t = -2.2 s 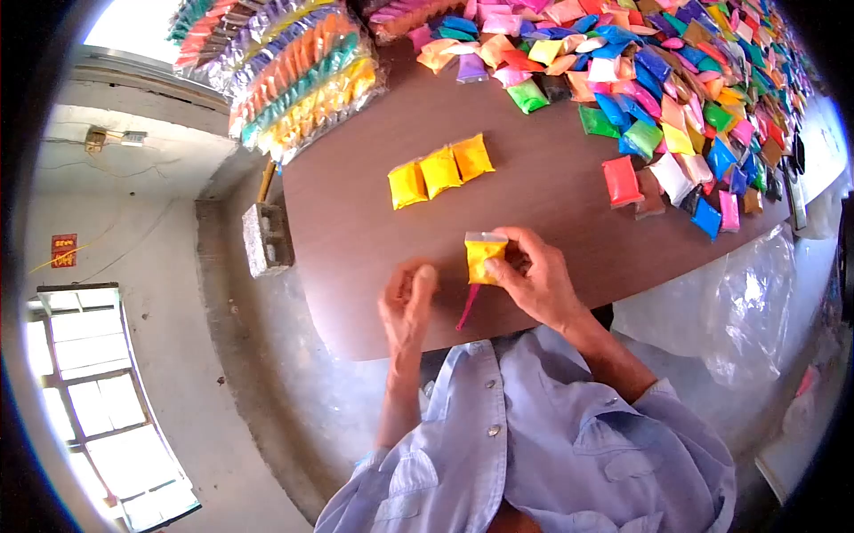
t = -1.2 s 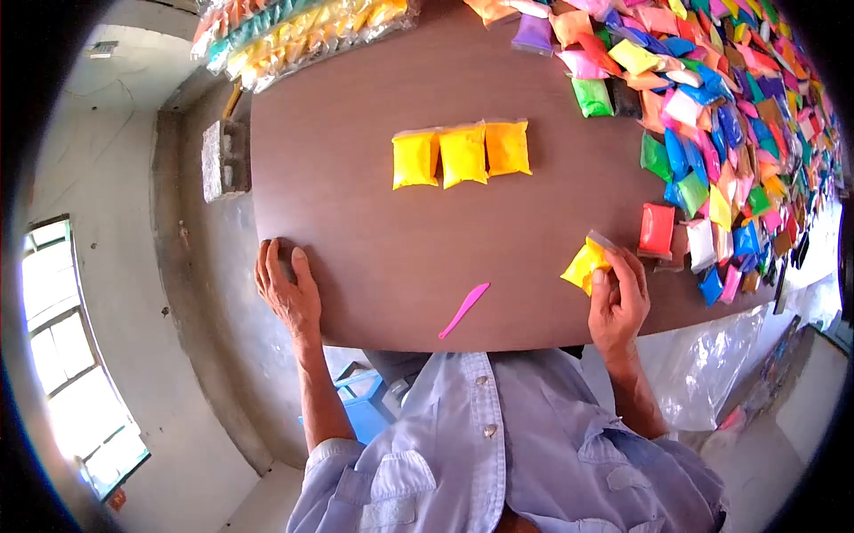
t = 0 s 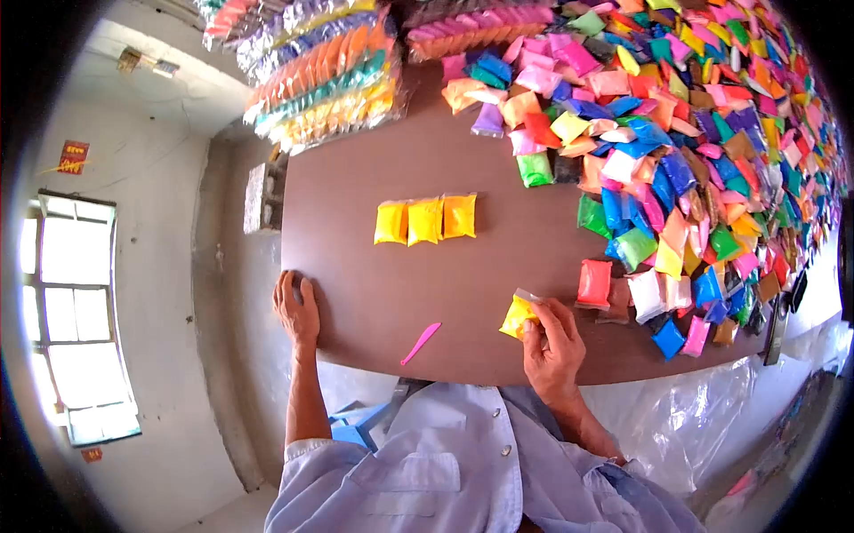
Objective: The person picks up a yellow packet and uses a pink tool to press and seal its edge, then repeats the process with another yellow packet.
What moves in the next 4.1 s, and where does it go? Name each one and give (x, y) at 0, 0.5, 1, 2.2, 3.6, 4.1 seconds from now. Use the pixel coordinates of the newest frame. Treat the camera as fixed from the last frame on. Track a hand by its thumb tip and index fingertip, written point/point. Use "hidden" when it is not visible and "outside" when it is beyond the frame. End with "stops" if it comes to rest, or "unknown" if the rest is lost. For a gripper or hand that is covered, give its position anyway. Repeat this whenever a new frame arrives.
pink plastic knife tool: (420, 344) (420, 344) (420, 344) (420, 344) (426, 340) (421, 318)
left hand: (304, 283)/(291, 272) (304, 284)/(289, 273) (304, 286)/(290, 274) (305, 287)/(292, 274) (424, 348)/(421, 344) (419, 330)/(418, 328)
right hand: (532, 323)/(537, 304) (530, 323)/(534, 307) (504, 340)/(518, 312) (499, 347)/(517, 315) (510, 344)/(516, 327) (511, 350)/(516, 334)

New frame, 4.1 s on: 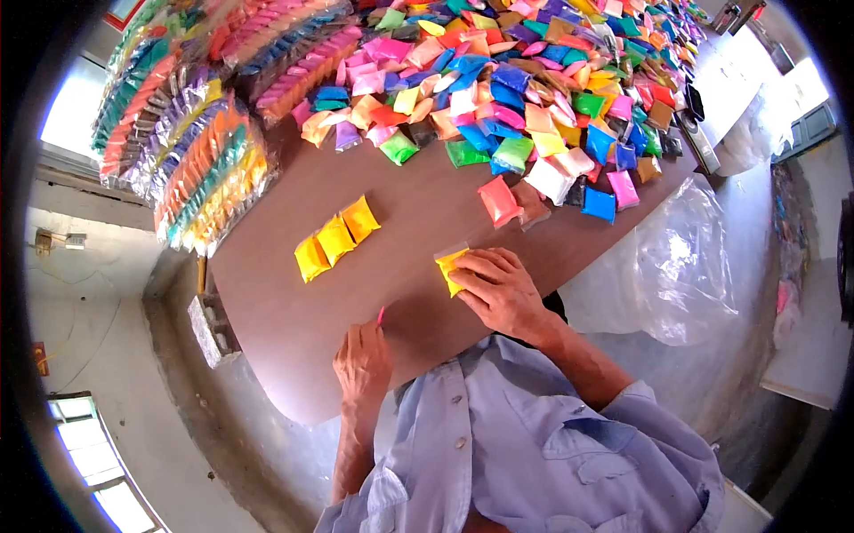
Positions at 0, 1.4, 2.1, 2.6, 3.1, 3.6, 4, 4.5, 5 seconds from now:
yellow clay packet: (454, 269) (449, 288) (450, 289) (450, 289) (451, 294) (454, 285) (452, 285) (451, 290) (448, 291)
pink plastic knife tool: (378, 324) (413, 270) (432, 255) (436, 282) (445, 284) (423, 275) (443, 296) (432, 297) (411, 286)
left hand: (380, 331)/(378, 329) (412, 270)/(404, 274) (430, 255)/(421, 258) (429, 283)/(422, 287) (436, 288)/(429, 292) (416, 278)/(410, 284) (436, 299)/(430, 302) (426, 301)/(420, 306) (405, 290)/(400, 297)
right hand: (463, 295)/(456, 276) (465, 310)/(454, 298) (464, 311)/(455, 299) (461, 311)/(454, 295) (462, 309)/(455, 296) (457, 307)/(463, 290) stops

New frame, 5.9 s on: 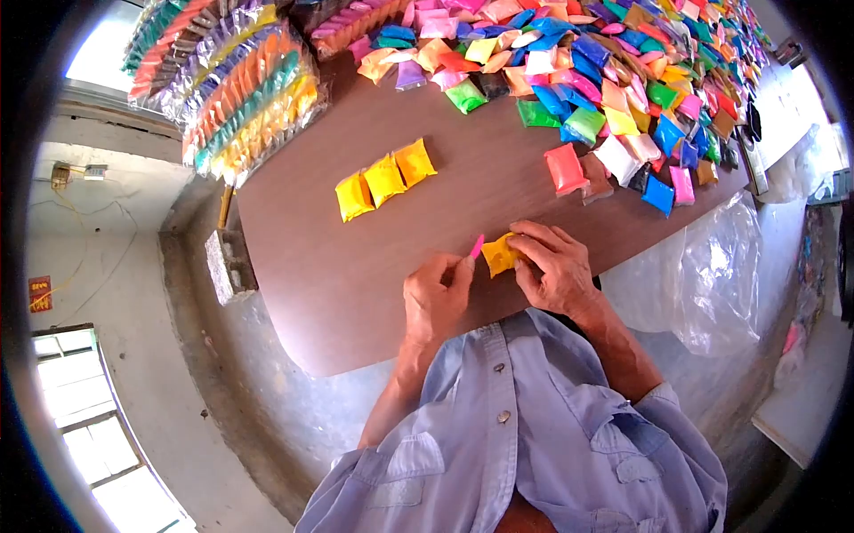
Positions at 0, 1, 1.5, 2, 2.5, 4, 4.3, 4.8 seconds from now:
pink plastic knife tool: (472, 255) (482, 257) (458, 245) (460, 249) (492, 243) (482, 244) (489, 252) (462, 239)
left hand: (467, 260)/(460, 268) (477, 260)/(471, 265) (455, 250)/(446, 258) (454, 255)/(447, 259) (487, 246)/(480, 251) (476, 248)/(466, 255) (485, 259)/(475, 262) (459, 243)/(451, 251)
right hand: (522, 261)/(517, 242) (510, 263)/(515, 240) (506, 277)/(512, 242) (519, 248)/(521, 240) (525, 241)/(527, 234) (529, 240)/(535, 234) stops

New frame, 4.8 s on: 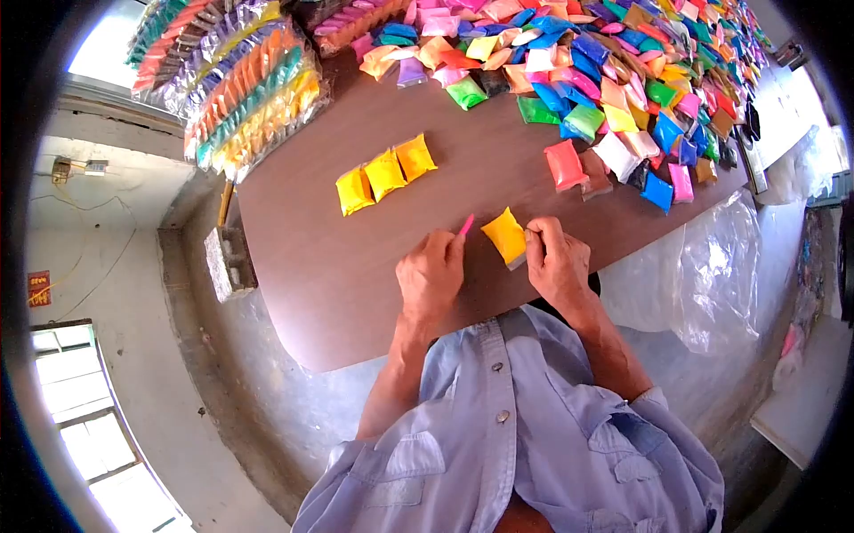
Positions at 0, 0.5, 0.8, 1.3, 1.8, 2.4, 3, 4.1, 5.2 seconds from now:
yellow clay packet: (506, 236) (506, 235) (509, 231) (509, 230) (510, 233) (512, 233) (507, 262) (502, 229) (414, 157)
pink plastic knife tool: (462, 233) (514, 254) (510, 234) (507, 230) (506, 234) (434, 242) (430, 243) (419, 240) (416, 235)
left hand: (459, 237)/(451, 245) (510, 257)/(499, 260) (508, 243)/(496, 249) (506, 242)/(495, 248) (503, 240)/(492, 244) (432, 248)/(424, 254) (428, 248)/(422, 255) (419, 246)/(414, 251) (416, 242)/(412, 245)
right hand: (532, 233)/(536, 228) (532, 234)/(537, 228) (534, 232)/(539, 226) (532, 233)/(538, 223) (531, 234)/(538, 227) (538, 239)/(530, 226) (518, 264)/(509, 247) (506, 236)/(518, 224) (416, 158)/(432, 156)

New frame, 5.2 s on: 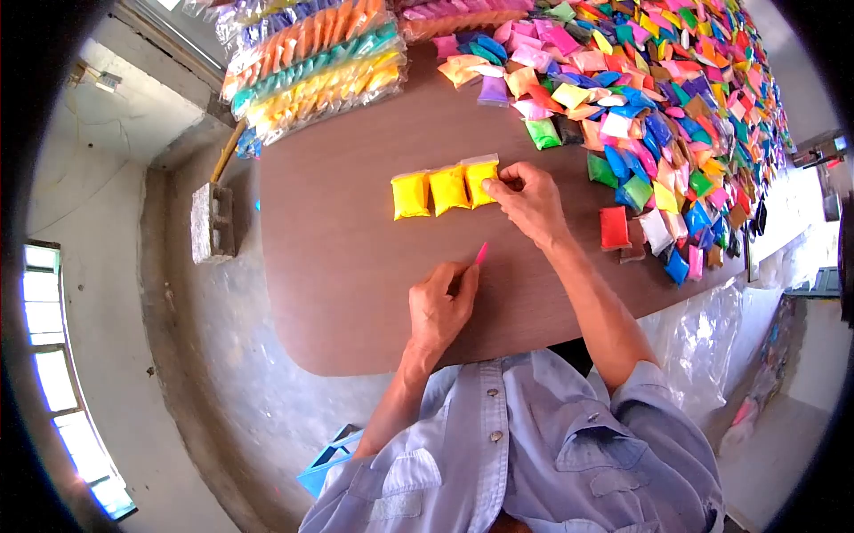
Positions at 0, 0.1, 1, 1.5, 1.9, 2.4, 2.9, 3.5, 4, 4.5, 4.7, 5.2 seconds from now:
pink plastic knife tool: (476, 263) (482, 263) (532, 268) (532, 269) (532, 271) (525, 275) (512, 296) (505, 325) (505, 325) hidden hidden hidden
yellow clay packet: hidden hidden (712, 208) (704, 211) (731, 207) (577, 260) (566, 269) (546, 288) (541, 286) (534, 285) stops
left hand: (473, 268)/(466, 270) (474, 268)/(467, 270) (480, 268)/(475, 270) (480, 268)/(471, 272) (479, 267)/(472, 271) (472, 271)/(466, 274) (466, 295)/(463, 297) (541, 290)/(535, 273) (544, 285)/(542, 278) (533, 285)/(532, 282) stops
right hand: (487, 183)/(498, 184) (487, 183)/(499, 184) (721, 221)/(725, 217) (699, 224)/(711, 210) (732, 213)/(729, 207) (583, 262)/(573, 259) (577, 265)/(564, 264) (554, 289)/(551, 270) (547, 296)/(547, 278) (541, 299)/(543, 282) (540, 303)/(542, 286) (554, 297)/(555, 280)

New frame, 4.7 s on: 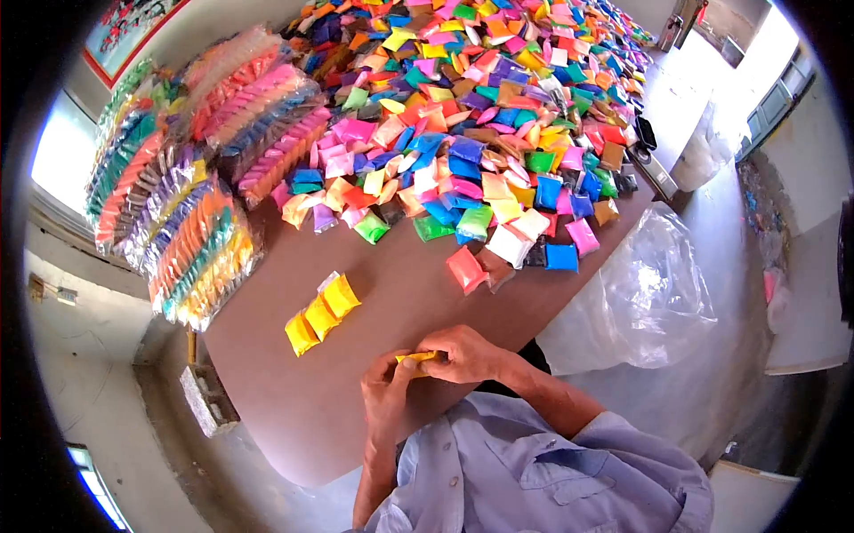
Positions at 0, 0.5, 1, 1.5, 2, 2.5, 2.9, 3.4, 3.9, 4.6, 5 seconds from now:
yellow clay packet: (418, 358) (414, 358) (410, 340) (433, 337) (437, 335) (434, 333) (435, 330) (435, 328) (428, 312) (426, 315) (432, 324)
left hand: (409, 360)/(410, 355) (406, 357)/(409, 355) (403, 344)/(405, 338) (432, 341)/(427, 335) (439, 338)/(436, 329) (436, 336)/(433, 333) (439, 331)/(439, 332) (437, 329)/(438, 337) (428, 323)/(427, 335) (424, 324)/(424, 335) (428, 330)/(432, 340)
right hand: (422, 370)/(421, 355) (427, 361)/(424, 346) (433, 341)/(429, 323) (452, 339)/(447, 318) (453, 336)/(447, 316) (454, 329)/(448, 315) (458, 329)/(452, 318) (456, 326)/(452, 318) (447, 327)/(449, 323) (438, 321)/(436, 316) (443, 330)/(440, 324)

